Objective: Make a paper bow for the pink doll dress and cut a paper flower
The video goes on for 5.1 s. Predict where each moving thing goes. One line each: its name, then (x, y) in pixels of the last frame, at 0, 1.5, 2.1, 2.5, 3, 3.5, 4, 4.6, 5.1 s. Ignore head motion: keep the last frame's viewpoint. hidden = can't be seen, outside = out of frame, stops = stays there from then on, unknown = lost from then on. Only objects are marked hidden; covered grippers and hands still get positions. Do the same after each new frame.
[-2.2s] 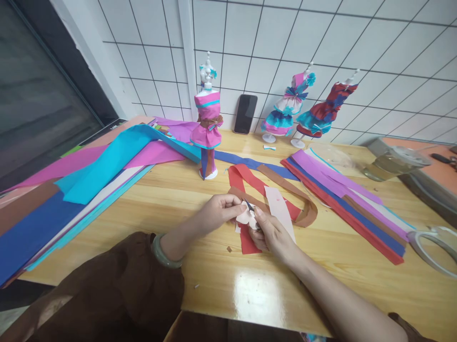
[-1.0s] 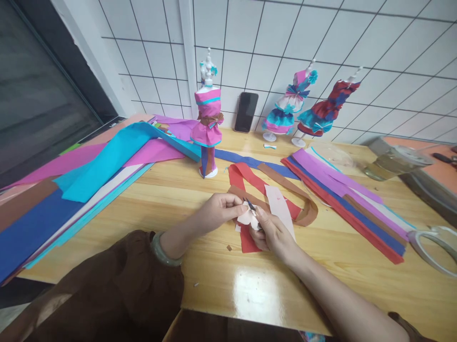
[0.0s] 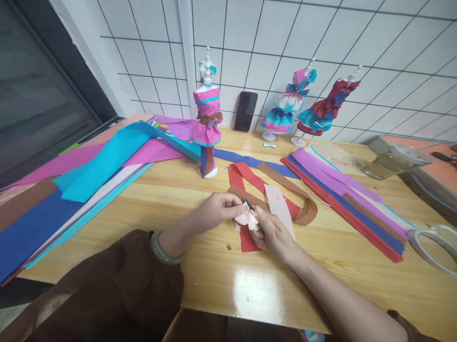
pale pink paper flower cutout: (246, 216) (244, 218) (243, 218) (240, 215) (241, 208) (240, 209) (240, 208) stops

